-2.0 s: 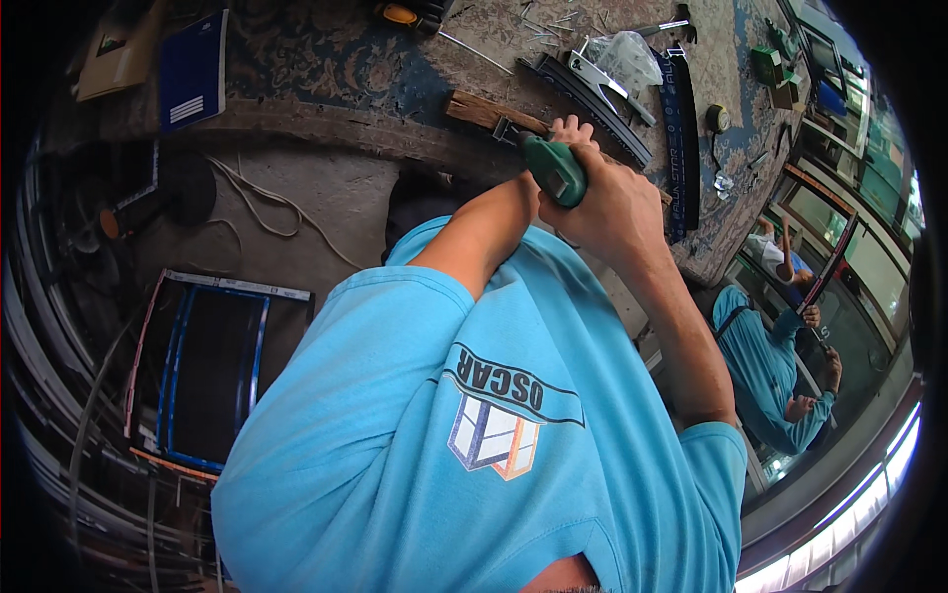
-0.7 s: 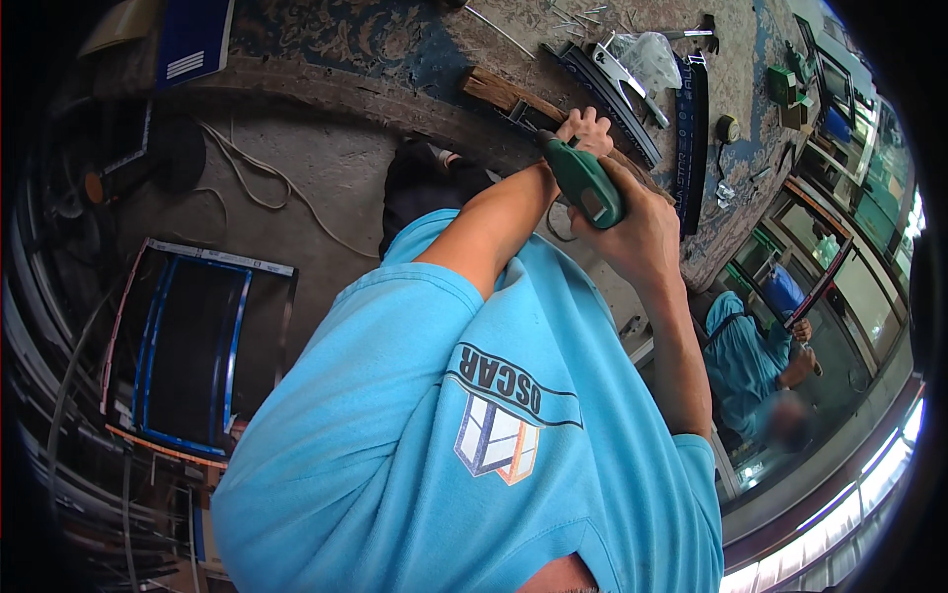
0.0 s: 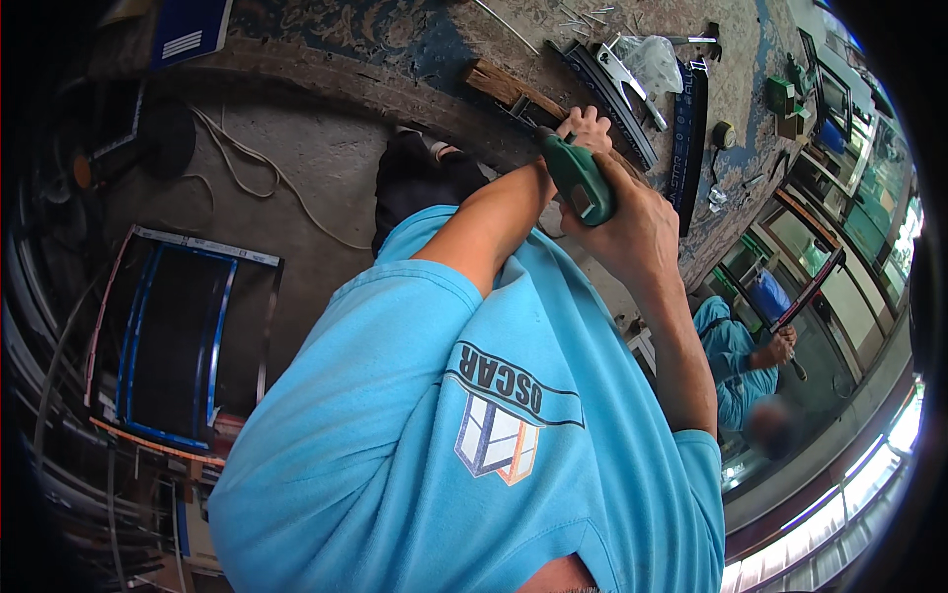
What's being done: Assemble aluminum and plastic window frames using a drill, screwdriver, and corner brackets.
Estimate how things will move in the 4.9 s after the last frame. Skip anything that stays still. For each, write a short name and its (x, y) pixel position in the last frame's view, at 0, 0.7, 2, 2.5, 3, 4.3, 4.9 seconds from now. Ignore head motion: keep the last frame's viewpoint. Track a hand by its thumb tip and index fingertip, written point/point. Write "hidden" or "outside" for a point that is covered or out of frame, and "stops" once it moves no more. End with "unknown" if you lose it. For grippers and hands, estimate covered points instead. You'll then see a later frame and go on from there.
green electric drill: (576, 178) (575, 183) (562, 186) (561, 183) (555, 127) (628, 309) (642, 295)
short black frame profile with blue film: (544, 117) (544, 119) (543, 122) (546, 122) (513, 106) (635, 74) (633, 69)
short black frame profile with blue film: (612, 99) (612, 99) (612, 99) (612, 99) (612, 99) (612, 99) (601, 148)
left hand: (593, 149)/(591, 144) (593, 150)/(591, 143) (586, 166)/(594, 146) (592, 159)/(593, 146) (560, 120)/(571, 106) (632, 90)/(646, 74) (586, 149)/(611, 134)
right hand: (573, 216)/(590, 161) (571, 218)/(595, 163) (556, 221)/(589, 166) (560, 215)/(579, 167) (553, 149)/(576, 127) (629, 324)/(629, 307) (641, 309)/(643, 292)

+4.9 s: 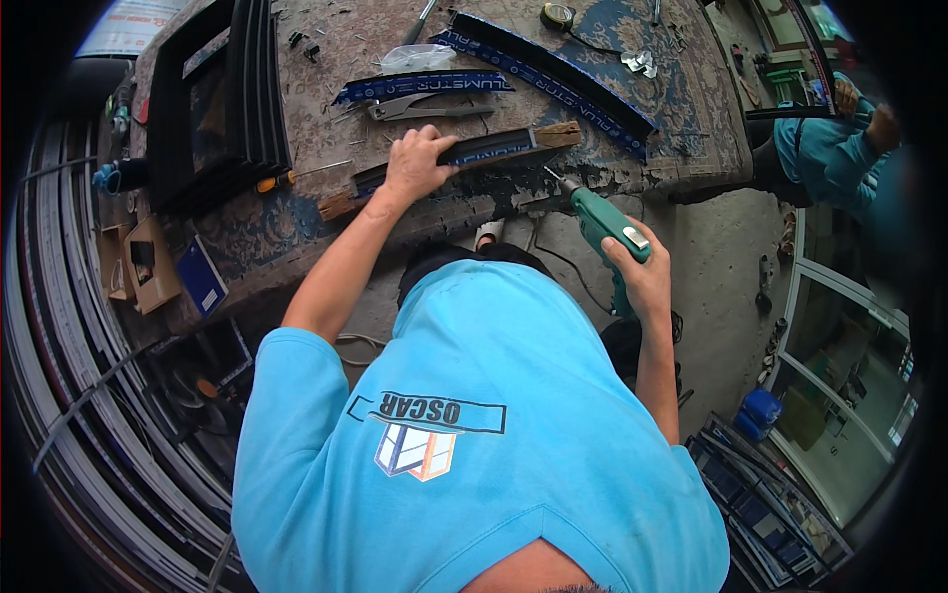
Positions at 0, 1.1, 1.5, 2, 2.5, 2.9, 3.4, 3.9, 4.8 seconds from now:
green electric drill: (606, 227) (568, 166) (567, 165) (562, 146) (542, 126) (556, 136) (570, 167) (563, 177) (541, 172)
short black frame profile with blue film: (452, 157) (453, 175) stops
left hand: (451, 169)/(455, 139) (464, 184)/(453, 154) (467, 184)/(454, 155) (469, 183)/(457, 157) (470, 182)/(457, 158) (468, 183)/(458, 153) stops
right hand: (605, 242)/(618, 221) (562, 186)/(585, 157) (564, 185)/(585, 158) (559, 164)/(576, 139) (542, 139)/(566, 128) (553, 144)/(575, 139) (557, 188)/(588, 159) (554, 199)/(582, 172) (535, 187)/(552, 152)

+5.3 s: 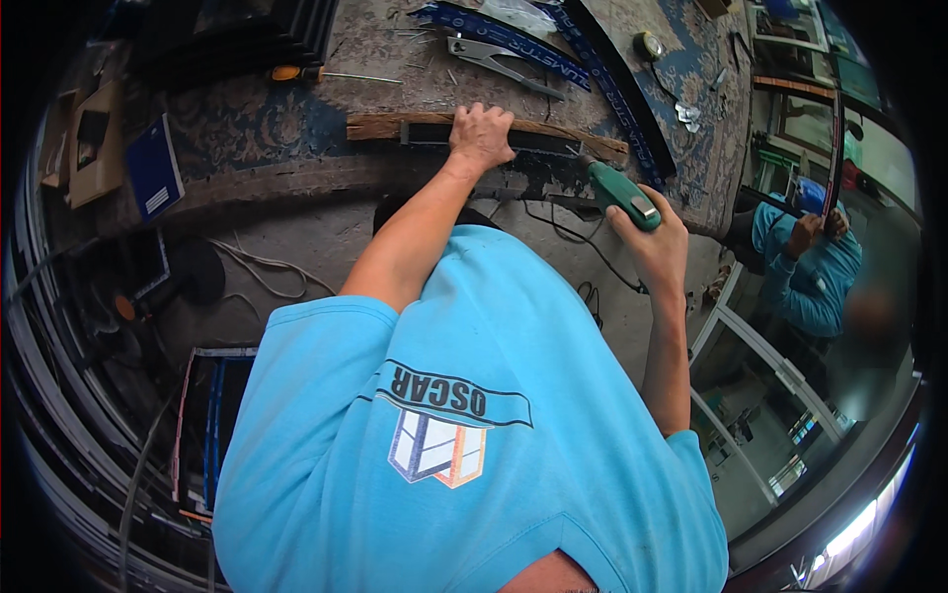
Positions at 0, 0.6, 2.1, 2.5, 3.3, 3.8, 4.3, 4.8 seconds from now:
green electric drill: (622, 194) (465, 155) (439, 143) (476, 149) (459, 170) (453, 170) (449, 162) (461, 169)
short black frame profile with blue film: (492, 138) (460, 133) (465, 132) (480, 129) (470, 127) stops
left hand: (508, 153)/(506, 123) (528, 140)/(522, 131) (537, 139)/(528, 126) (552, 147)/(543, 137) (530, 135)/(529, 128) stops
right hand: (613, 211)/(639, 187) (464, 189)/(479, 134) (439, 169)/(447, 116) (470, 180)/(493, 131) (461, 205)/(471, 147) (456, 202)/(464, 148) (454, 195)/(462, 149) (464, 202)/(471, 144)

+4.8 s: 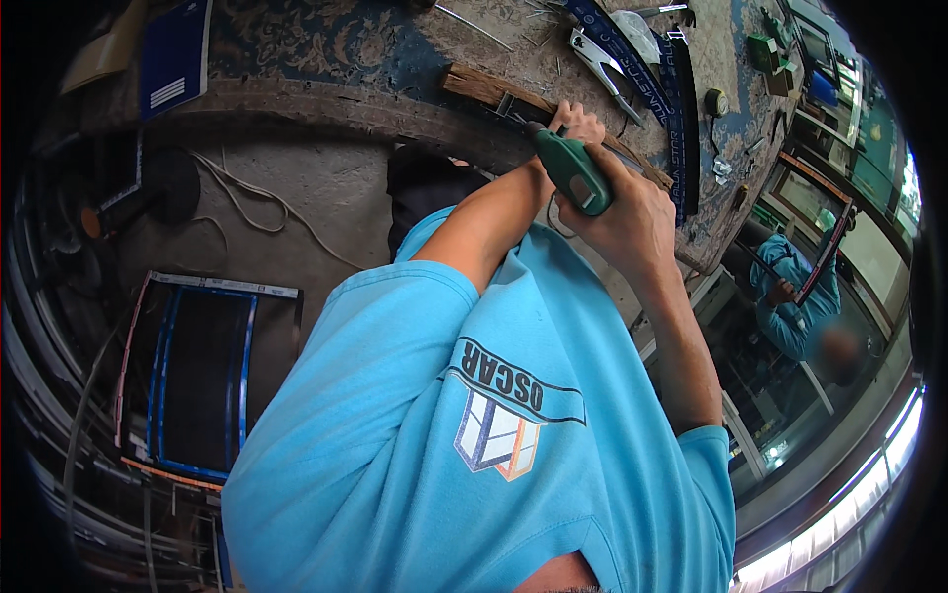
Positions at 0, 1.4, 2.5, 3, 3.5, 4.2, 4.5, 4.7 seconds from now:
green electric drill: (572, 172) (548, 165) (543, 149) (700, 217) (718, 240) (690, 230) stops
short black frame profile with blue film: (624, 52) (624, 52) (624, 52) (624, 52) (624, 52) (591, 48) (619, 42) outside
short black frame profile with blue film: (532, 113) (532, 117) (525, 109) (568, 137) (614, 152) (615, 50) (641, 45) outside
left hand: (589, 141)/(587, 132) (590, 142)/(587, 136) (584, 127)/(582, 113) (570, 148)/(582, 123) (577, 155)/(601, 130) (588, 55)/(605, 41) (615, 44)/(629, 34) outside
right hand: (567, 206)/(587, 151) (550, 200)/(564, 150) (535, 175)/(561, 123) (683, 227)/(688, 202) (701, 232)/(722, 240) (664, 225)/(696, 235) stops

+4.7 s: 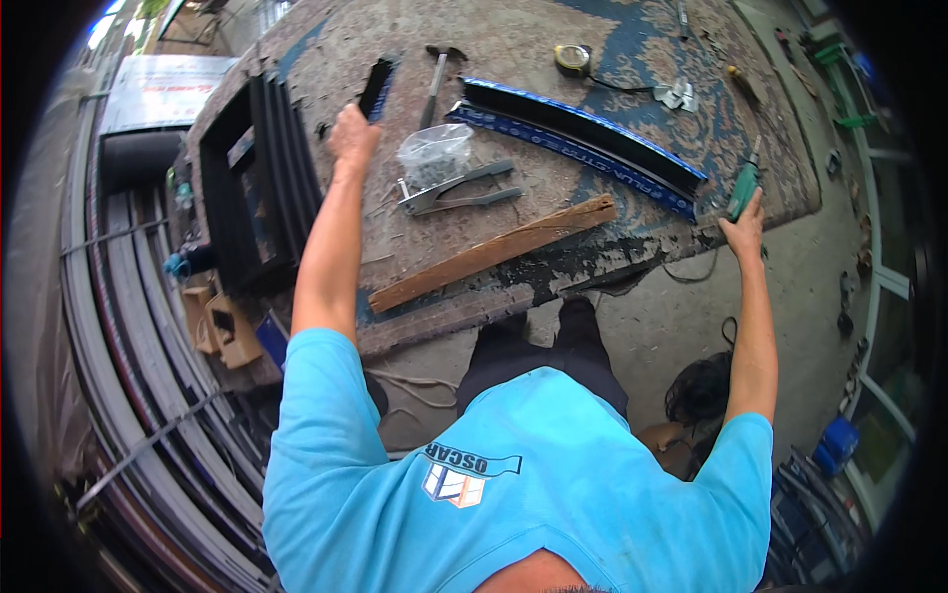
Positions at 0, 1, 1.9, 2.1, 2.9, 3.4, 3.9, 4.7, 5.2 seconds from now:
short black frame profile with blue film: (376, 98) (374, 162) stops
short black frame profile with blue film: (369, 93) (366, 158) stops
long black frame profile with blue film: (581, 153) (503, 211) (555, 228) (558, 238) (552, 237) (548, 236) (520, 253) (532, 245) (537, 242)
small silver corner bracket: hidden hidden hidden hidden hidden (510, 190) (475, 228) (429, 281) (440, 275)
left hand: (374, 122)/(355, 116) (402, 321)/(379, 303) (473, 278)/(455, 250) (467, 283)/(456, 254) (466, 286)/(455, 258) (481, 274)/(464, 245) (465, 254)/(466, 246) (431, 281)/(428, 280) (438, 273)/(440, 276)
right hand: (727, 216)/(764, 187) (598, 211)/(589, 201) (569, 240)/(558, 226) (567, 243)/(560, 231) (639, 98)/(637, 96) (507, 190)/(506, 182) (484, 281)/(461, 243) (502, 267)/(476, 248) (501, 268)/(477, 248)

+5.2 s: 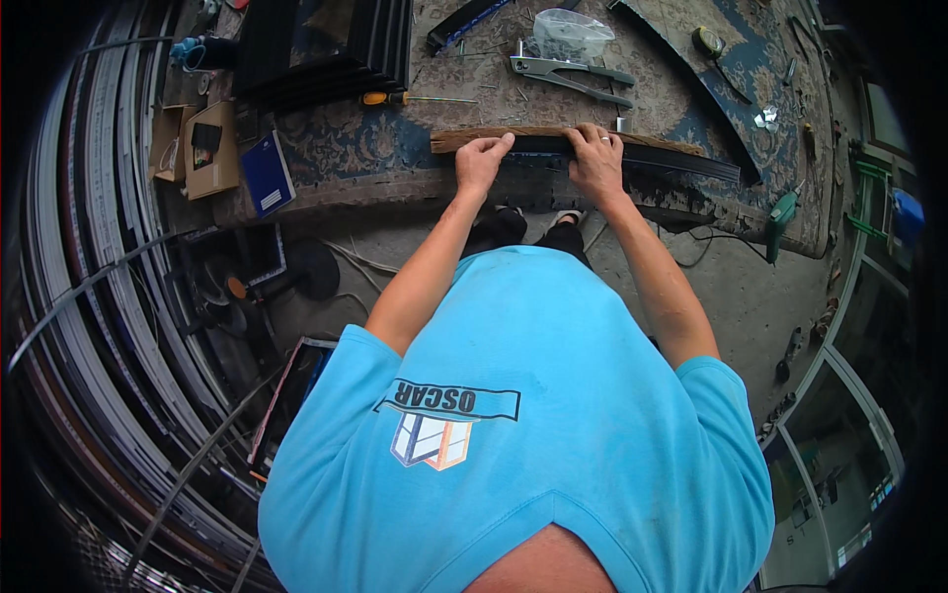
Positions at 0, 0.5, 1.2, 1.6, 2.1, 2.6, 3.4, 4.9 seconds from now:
orange-handled screwdriver: (407, 98) (407, 98) (407, 98) (407, 98) (407, 98) (407, 98) (407, 98) (443, 143)
left hand: (510, 139)/(504, 144) (505, 147)/(499, 140) (501, 148)/(496, 141) (506, 147)/(499, 140) (508, 146)/(502, 135) (507, 151)/(504, 140) (473, 125)/(477, 129) (430, 151)/(433, 140)
right hand: (578, 160)/(565, 131) (574, 155)/(564, 132) (572, 155)/(564, 132) (572, 157)/(563, 134) (537, 153)/(522, 125) (534, 154)/(521, 129) (500, 155)/(500, 132) (500, 156)/(500, 131)

